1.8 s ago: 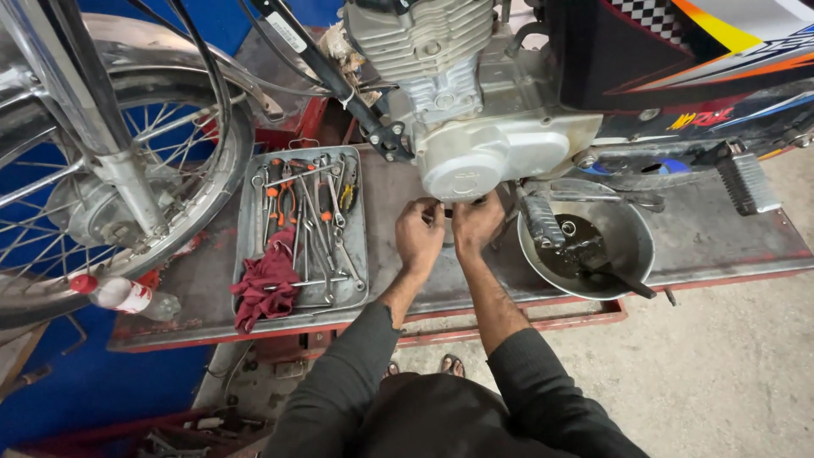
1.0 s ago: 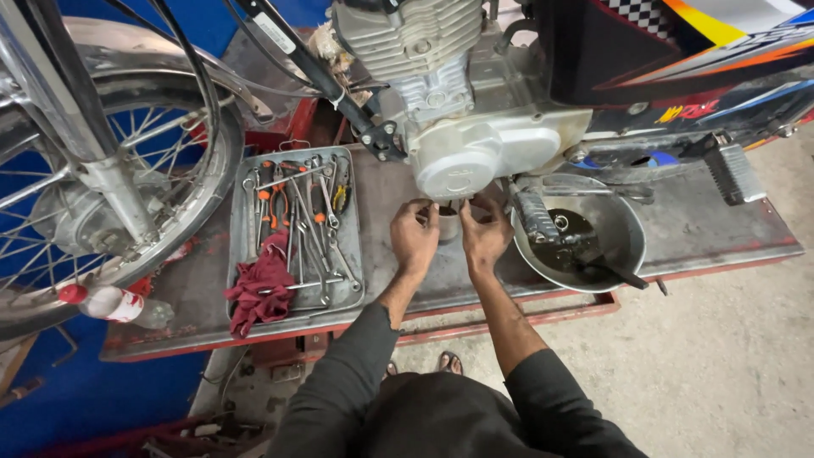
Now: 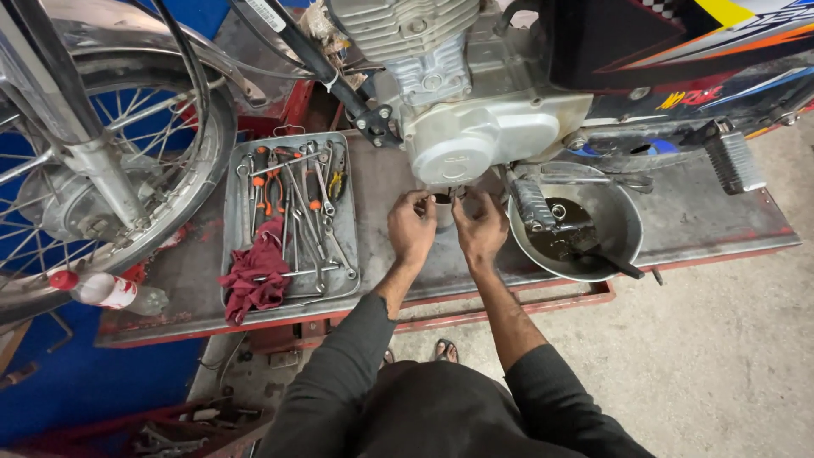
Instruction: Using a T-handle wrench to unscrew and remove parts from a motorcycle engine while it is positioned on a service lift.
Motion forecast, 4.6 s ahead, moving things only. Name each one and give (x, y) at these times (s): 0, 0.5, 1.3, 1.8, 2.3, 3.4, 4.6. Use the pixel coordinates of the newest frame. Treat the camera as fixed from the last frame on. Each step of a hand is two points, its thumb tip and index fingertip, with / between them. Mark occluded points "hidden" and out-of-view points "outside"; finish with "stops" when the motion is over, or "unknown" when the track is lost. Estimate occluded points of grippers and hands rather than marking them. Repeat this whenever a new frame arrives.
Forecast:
left hand: (431, 197)/(427, 195) (432, 199)/(427, 198) (431, 202)/(428, 199) (425, 199)/(420, 198) (415, 194)/(412, 193) stops
right hand: (458, 198)/(468, 188) (456, 195)/(467, 184) (462, 192)/(476, 184) (455, 176)/(469, 168) (454, 172)/(468, 167) (448, 177)/(468, 173) (456, 189)/(468, 188)

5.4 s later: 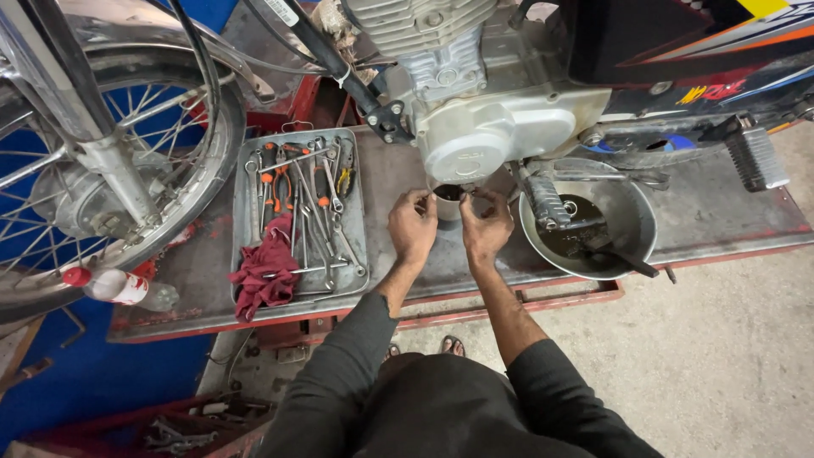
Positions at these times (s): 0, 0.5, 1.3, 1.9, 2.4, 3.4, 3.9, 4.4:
small metal drain bolt: (466, 193) (464, 195) hidden hidden (462, 192) (396, 232) (366, 250) (281, 264)
left hand: (432, 195)/(427, 193) (442, 186)/(440, 181) (442, 186)/(439, 184) (442, 185)/(438, 182) (450, 189)/(445, 184) (518, 244)/(513, 228) (329, 250)/(319, 240) (248, 248)/(249, 251)
right hand: (469, 193)/(478, 191) (465, 195)/(476, 190) (463, 190)/(468, 181) (464, 190)/(470, 180) (466, 197)/(476, 186) (539, 247)/(547, 238) (352, 249)/(355, 243) (275, 267)/(269, 247)

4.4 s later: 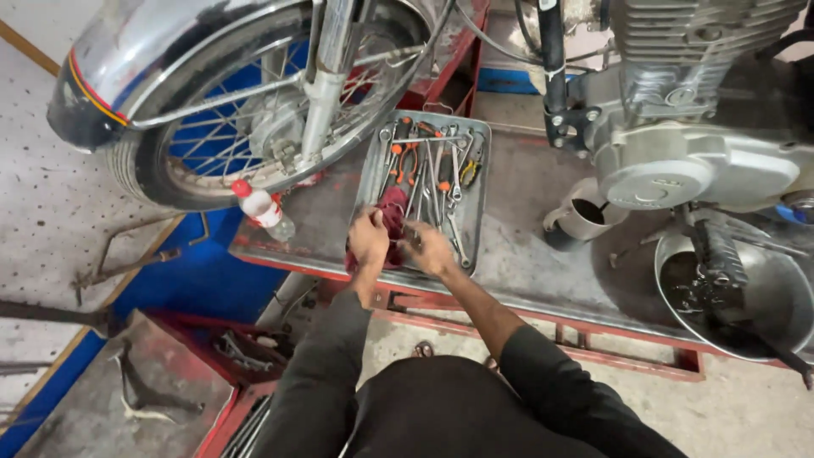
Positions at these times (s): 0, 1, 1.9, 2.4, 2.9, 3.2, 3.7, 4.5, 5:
dark red rag: (385, 224) (409, 201) (481, 189) (491, 187) (494, 190) (495, 191) (486, 188) (473, 201) (473, 201)
left hand: (378, 213)/(377, 217) (404, 185)/(404, 189) (402, 207)/(394, 215) (403, 221)/(400, 223) (401, 240)/(399, 237) (405, 251)/(401, 239) (412, 243)/(392, 249) (399, 248)/(386, 250) (428, 253)/(423, 258)
right hand: (403, 239)/(403, 219) (412, 239)/(416, 229) (482, 201)/(494, 199) (496, 193)/(501, 197) (498, 194)/(502, 198) (496, 194)/(501, 198) (476, 203)/(488, 201) (435, 236)/(436, 223) (438, 236)/(433, 240)

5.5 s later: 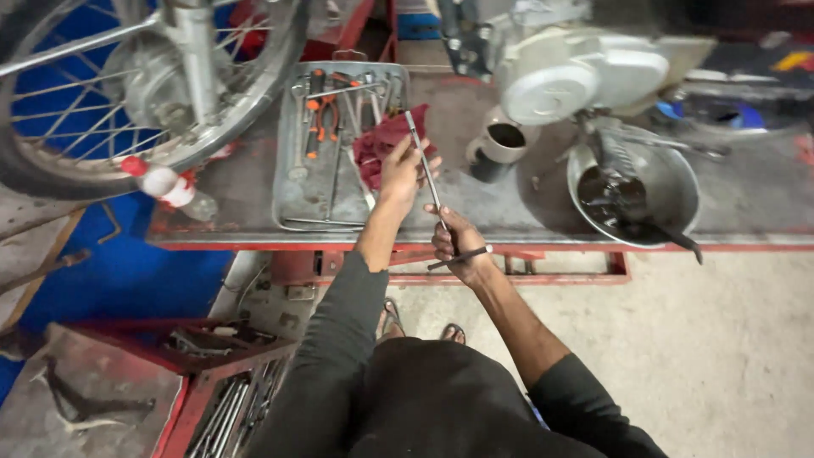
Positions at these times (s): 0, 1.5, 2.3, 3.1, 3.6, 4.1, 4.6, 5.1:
steel T-handle wrench: (427, 178) (501, 197) (503, 192) (508, 196) stops
left hand: (419, 151)/(411, 137) (506, 140)/(498, 109) (499, 123)/(499, 113) (496, 113)/(497, 118) (500, 115)/(503, 124) (497, 113)/(501, 122) (498, 110)/(501, 119) (500, 117)/(503, 120)
right hand: (442, 208)/(427, 209) (513, 221)/(493, 211) (515, 218)/(494, 212) (525, 218)/(504, 207) (516, 217)/(494, 208) (502, 216)/(486, 216) (505, 206)/(495, 215) (516, 215)/(495, 205)

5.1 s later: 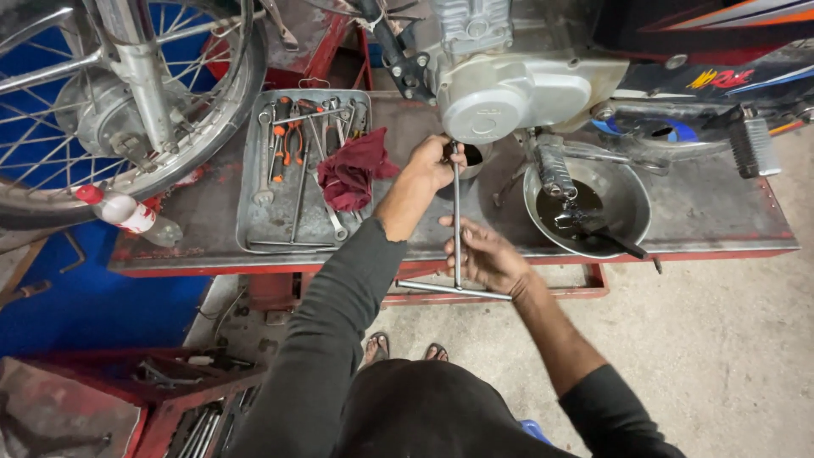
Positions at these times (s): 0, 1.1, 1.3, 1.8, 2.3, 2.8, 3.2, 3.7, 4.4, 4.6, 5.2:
steel T-handle wrench: (457, 214) (459, 209) (461, 214) (457, 206) (460, 205) (402, 210) (328, 175) (326, 190) stops
steel T-handle wrench: (299, 197) (299, 197) (299, 197) (299, 197) (299, 197) (299, 197) (299, 197) (286, 176) (449, 216) (478, 218) (469, 213)
left hand: (454, 134)/(457, 137) (453, 135)/(460, 134) (465, 160)/(472, 174) (482, 244)/(445, 215) (470, 242)/(451, 218) (390, 221)/(389, 231) (292, 224)/(288, 218) (293, 205)/(290, 209) (444, 159)/(441, 145) (477, 154)/(471, 134) (472, 155)/(459, 130)
right hand: (461, 227)/(443, 218) (468, 219)/(445, 209) (465, 218)/(453, 226) (458, 219)/(443, 220) (463, 223)/(446, 224) (407, 238)/(398, 240) (334, 203)/(332, 204) (310, 222)/(307, 211) (445, 268)/(439, 250) (479, 264)/(469, 250) (474, 264)/(463, 249)

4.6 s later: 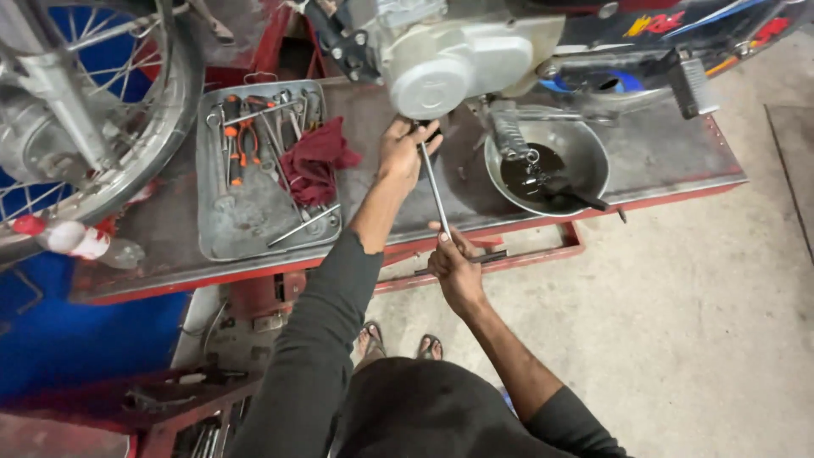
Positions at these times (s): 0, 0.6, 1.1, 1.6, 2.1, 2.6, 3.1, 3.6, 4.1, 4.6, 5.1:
steel T-handle wrench: (287, 191) (287, 191) (287, 191) (287, 191) (287, 191) (287, 191) (287, 191) (287, 191) (276, 175) (255, 177) (246, 176)
steel T-handle wrench: (435, 193) (425, 189) (417, 192) (417, 187) (414, 183) (419, 182) (411, 189) (359, 195) (321, 172) (248, 172) (243, 172)
left hand: (425, 129)/(417, 110) (420, 131)/(404, 108) (413, 124)/(398, 105) (413, 123)/(401, 109) (438, 214)/(423, 211) (432, 201)/(436, 205) (433, 215)/(447, 218) (298, 207)/(295, 208) (285, 195)/(288, 200) (272, 200)/(277, 201) (276, 204)/(275, 206)
right hand: (440, 237)/(429, 225) (434, 237)/(422, 225) (422, 229)/(413, 212) (423, 227)/(413, 213) (423, 228)/(417, 230) (419, 225)/(419, 237) (433, 231)/(427, 230) (371, 241)/(364, 237) (322, 208)/(327, 200) (267, 205)/(266, 204) (266, 219)/(263, 205)

